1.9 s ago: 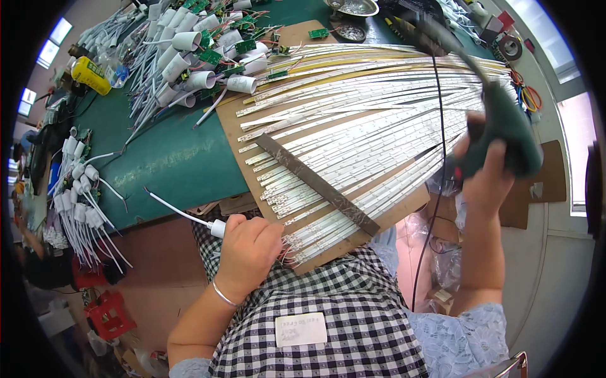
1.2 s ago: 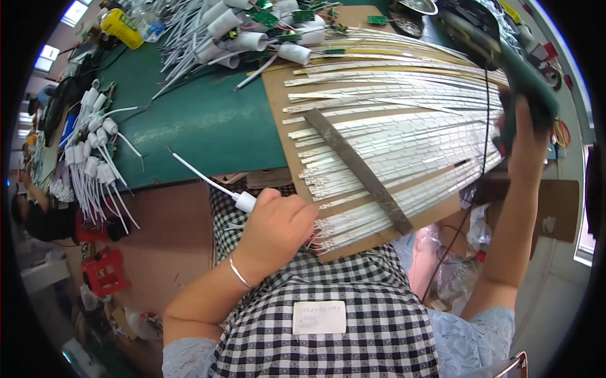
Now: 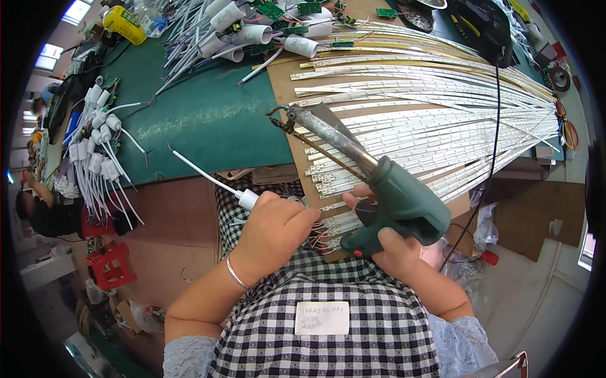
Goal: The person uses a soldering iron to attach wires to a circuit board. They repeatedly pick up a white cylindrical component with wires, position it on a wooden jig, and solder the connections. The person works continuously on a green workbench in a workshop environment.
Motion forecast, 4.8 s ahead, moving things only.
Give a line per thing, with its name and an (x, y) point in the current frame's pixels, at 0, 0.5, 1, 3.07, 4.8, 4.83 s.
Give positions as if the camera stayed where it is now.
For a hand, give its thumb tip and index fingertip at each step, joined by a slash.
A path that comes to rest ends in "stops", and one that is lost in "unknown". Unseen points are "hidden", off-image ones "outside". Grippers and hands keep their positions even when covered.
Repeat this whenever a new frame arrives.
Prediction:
green soldering gun: (383, 184) (406, 257) (395, 254) (406, 255) (382, 178) (382, 178)
right hand: (378, 233)/(368, 179) (411, 272)/(404, 258) (390, 285)/(396, 253) (403, 275)/(400, 259) (379, 228)/(370, 177) (378, 228)/(370, 177)

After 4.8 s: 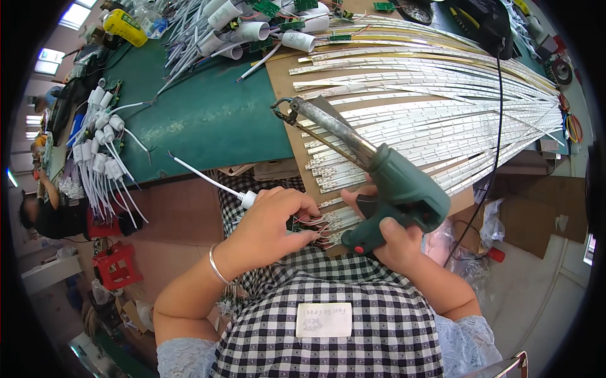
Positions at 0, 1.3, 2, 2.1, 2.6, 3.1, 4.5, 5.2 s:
green soldering gun: (383, 172) (385, 173) (404, 253) (402, 253) (402, 258) (411, 251) (422, 239) (433, 236)
left hand: (309, 227)/(313, 213) (313, 214)/(313, 212) (316, 214)/(316, 214) (315, 215)/(316, 214) (315, 216)/(316, 213) (315, 215)/(315, 215) (313, 221)/(318, 208) (313, 28)/(314, 18)
right hand: (380, 223)/(371, 172) (377, 224)/(371, 176) (404, 277)/(401, 259) (399, 276)/(400, 256) (398, 262)/(391, 256) (410, 271)/(407, 251) (420, 267)/(409, 252) (431, 261)/(413, 246)

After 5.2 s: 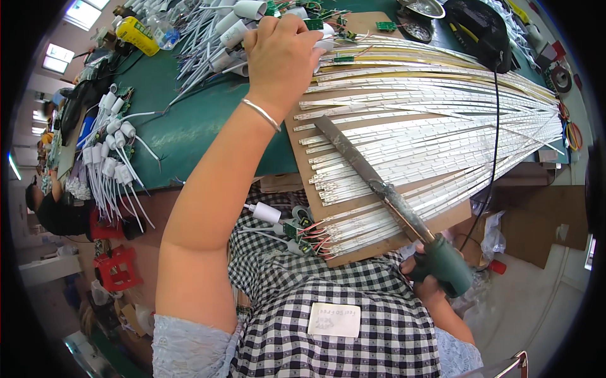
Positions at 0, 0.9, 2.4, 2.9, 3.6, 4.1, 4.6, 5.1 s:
green soldering gun: (431, 248) (435, 241) (419, 256) (399, 261) (406, 264) (425, 231) (382, 170) (380, 170)
left hand: (319, 49)/(320, 38) (313, 38)/(312, 37) (309, 218)/(315, 208) (310, 216)/(316, 207) (311, 216)/(317, 208) (311, 218)/(316, 206) (309, 216)/(314, 209) (310, 211)/(312, 208)
right hand: (427, 271)/(412, 257) (432, 268)/(416, 238) (410, 279)/(407, 262) (400, 287)/(397, 267) (401, 277)/(404, 258) (410, 272)/(403, 234) (374, 220)/(369, 174) unknown

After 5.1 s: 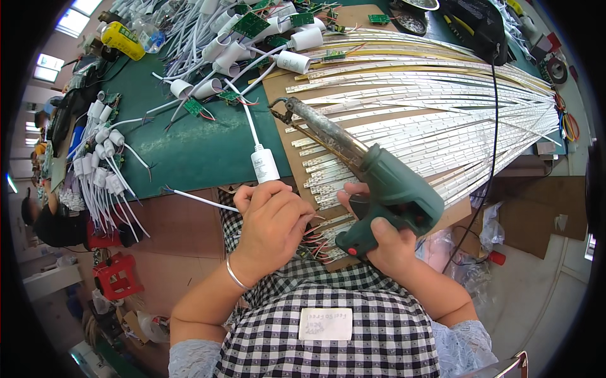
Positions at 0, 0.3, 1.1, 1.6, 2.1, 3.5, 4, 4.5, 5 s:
green soldering gun: (378, 171) (377, 171) (399, 260) (399, 261) (412, 255) (415, 257) (412, 258) (401, 262) (398, 261)
white cylindrical component with cable and circuit board: (264, 165) (267, 167) (271, 166) (271, 166) (269, 167) (266, 177) (266, 183) (271, 188) (271, 189)
left hand: (306, 216)/(307, 212) (311, 215)/(311, 212) (313, 213)/(314, 215) (312, 213)/(312, 215) (312, 211)/(312, 215) (308, 236)/(312, 227) (311, 223)/(311, 223) stops

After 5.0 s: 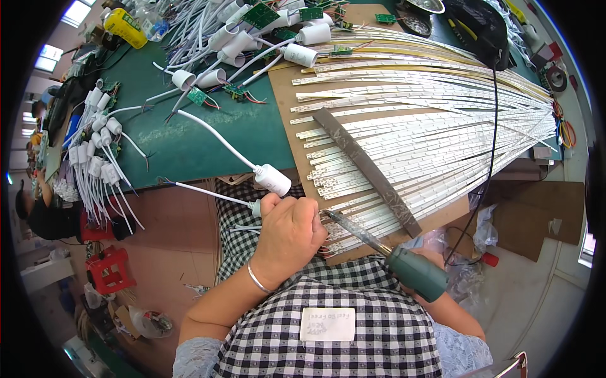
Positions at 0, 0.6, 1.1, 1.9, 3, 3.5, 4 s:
green soldering gun: (396, 257) (405, 256) (409, 254) (417, 246) (461, 225) (456, 224) (428, 234)
white cylindrical component with cable and circuit board: (273, 180) (273, 181) (272, 180) (268, 178) (274, 197) (274, 197) hidden
white cylindrical component with cable and circuit board: (301, 55) (301, 55) (301, 55) (301, 55) hidden (256, 82) (258, 162)
left hand: (311, 217)/(313, 215) (311, 219)/(313, 215) (311, 218)/(313, 216) (312, 224)/(309, 215) (350, 36)/(344, 35) (294, 130)/(298, 121) (306, 214)/(305, 210)
right hand: (419, 289)/(397, 254) (408, 271)/(403, 266) (401, 278)/(400, 260) (414, 269)/(407, 257) (457, 255)/(441, 226) (452, 256)/(436, 225) (428, 267)/(412, 240)

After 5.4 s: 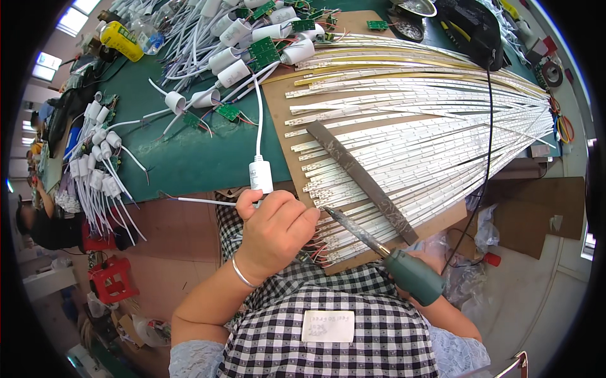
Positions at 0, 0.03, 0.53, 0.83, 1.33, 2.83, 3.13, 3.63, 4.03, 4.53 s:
green soldering gun: (394, 260) (394, 260) (401, 263) (398, 262) (392, 261) (396, 261) (410, 258) (415, 254) (412, 250) (411, 249)
white cylindrical component with cable and circuit board: (260, 177) (260, 177) (260, 177) (259, 177) (260, 177) (259, 176) (259, 176) (252, 192) (254, 200) (258, 199)
left hand: (307, 220)/(313, 214) (308, 220)/(314, 215) (308, 220)/(314, 214) (308, 221)/(313, 213) (306, 219)/(314, 215) (307, 219)/(313, 215) (307, 220)/(313, 214) (300, 231)/(307, 226) (302, 231)/(301, 220) (307, 228)/(303, 223)
right hand: (403, 276)/(389, 266) (397, 279)/(389, 264) (400, 280)/(396, 261) (399, 288)/(396, 265) (394, 280)/(391, 258) (397, 279)/(393, 261) (405, 277)/(399, 254) (409, 277)/(401, 262) (406, 277)/(400, 257) (402, 276)/(398, 258)

